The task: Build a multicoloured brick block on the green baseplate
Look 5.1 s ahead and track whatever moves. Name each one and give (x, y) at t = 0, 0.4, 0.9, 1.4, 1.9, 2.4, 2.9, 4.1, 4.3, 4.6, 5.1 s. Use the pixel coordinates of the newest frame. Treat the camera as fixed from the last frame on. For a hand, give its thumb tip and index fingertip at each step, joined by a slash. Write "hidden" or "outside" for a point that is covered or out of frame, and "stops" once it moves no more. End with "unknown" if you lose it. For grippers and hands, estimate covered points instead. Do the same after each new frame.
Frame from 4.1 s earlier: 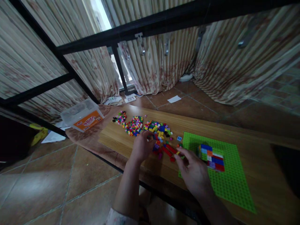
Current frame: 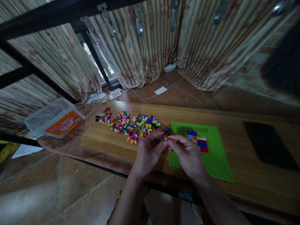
small yellow brick: (165, 138) (167, 138) (168, 140) (169, 141) (170, 143) (167, 145) (171, 144) (165, 140) (164, 139) hidden hidden
small green brick: (163, 141) (164, 141) (166, 140) (166, 142) (165, 141) (155, 137) hidden hidden hidden hidden hidden
left hand: (169, 144)/(166, 134) (170, 141)/(169, 136) (171, 143)/(173, 138) (170, 145)/(173, 141) (168, 143)/(171, 140) (160, 137)/(158, 134) (165, 138)/(162, 136) (149, 135)/(154, 136) (147, 135)/(153, 136) (148, 133)/(151, 132) (144, 131)/(146, 130)
right hand: (168, 141)/(167, 139) (172, 140)/(170, 138) (169, 139)/(167, 143) (169, 141)/(169, 144) (169, 144)/(172, 146) (168, 140)/(166, 140) (164, 141)/(165, 144) (164, 140)/(163, 134) stops

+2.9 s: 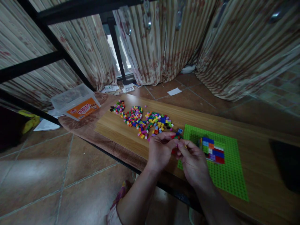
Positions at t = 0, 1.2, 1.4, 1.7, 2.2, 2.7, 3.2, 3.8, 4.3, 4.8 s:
small yellow brick: (185, 146) (179, 141) (177, 140) hidden hidden hidden hidden hidden hidden hidden
left hand: (181, 139)/(177, 136) (161, 133)/(166, 135) (159, 132)/(165, 135) (160, 131)/(163, 131) (158, 128)/(160, 128) (143, 121)/(143, 122) (121, 121)/(125, 123) (123, 124)/(124, 125) stops
right hand: (179, 142)/(178, 145) (178, 140)/(177, 135) (178, 140)/(176, 133) (177, 142)/(175, 133) (176, 140)/(174, 133) (180, 140)/(176, 135) (173, 144)/(171, 143) (177, 144)/(174, 143) (163, 140)/(158, 136) (161, 139)/(158, 138)

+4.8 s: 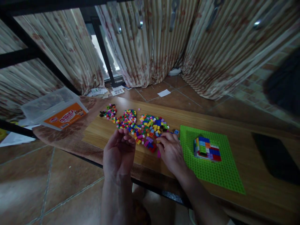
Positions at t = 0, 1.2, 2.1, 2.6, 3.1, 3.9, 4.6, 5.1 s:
small yellow brick: hidden (228, 141) hidden hidden (217, 145) (217, 147) stops
left hand: (120, 131)/(120, 131) (132, 132)/(135, 130) (139, 132)/(142, 130) (138, 132)/(142, 131) (138, 132)/(143, 131) (139, 131)/(143, 131) (138, 131)/(141, 131) (135, 132)/(139, 132)
right hand: (158, 143)/(155, 143) (232, 142)/(228, 138) (217, 146)/(217, 147) (218, 146)/(218, 147) (217, 146)/(216, 147) (222, 143)/(221, 143) (216, 142)/(215, 143) (226, 138)/(223, 139)

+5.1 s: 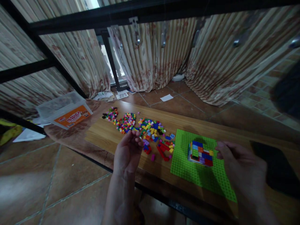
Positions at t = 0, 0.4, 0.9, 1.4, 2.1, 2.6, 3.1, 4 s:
small yellow brick: (171, 150) (171, 150) (171, 149) (203, 142) (210, 150) stops
right hand: (217, 143)/(216, 144) (175, 152)/(171, 152) (171, 150)/(168, 149) (204, 145)/(201, 142) (212, 152)/(207, 150) (211, 151)/(206, 149) (209, 150)/(206, 148) (209, 149)/(207, 150)

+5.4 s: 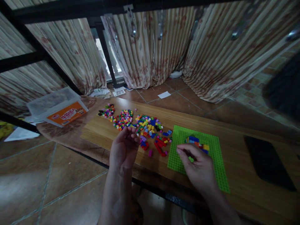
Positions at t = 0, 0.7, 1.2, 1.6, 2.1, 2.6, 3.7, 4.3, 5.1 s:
small red brick: hidden (162, 153) (168, 150) (202, 144) (200, 143) (200, 143) hidden (200, 144) (200, 144)
right hand: (179, 150)/(177, 149) (164, 154)/(161, 156) (173, 150)/(169, 151) (207, 143)/(203, 145) (205, 142)/(200, 146) (205, 142)/(200, 147) (200, 141)/(202, 138) (212, 137)/(212, 135) (172, 141)/(167, 140)

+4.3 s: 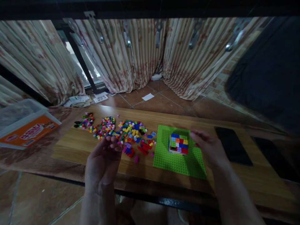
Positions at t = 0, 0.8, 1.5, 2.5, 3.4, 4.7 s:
left hand: (107, 140)/(108, 140) (104, 140)/(105, 141) (98, 142)/(98, 142) (103, 142)/(104, 140) stops
right hand: (190, 134)/(190, 132) (156, 145)/(151, 144) (150, 142)/(148, 144) (184, 142)/(183, 142) (183, 139)/(185, 140) (180, 141)/(178, 133)

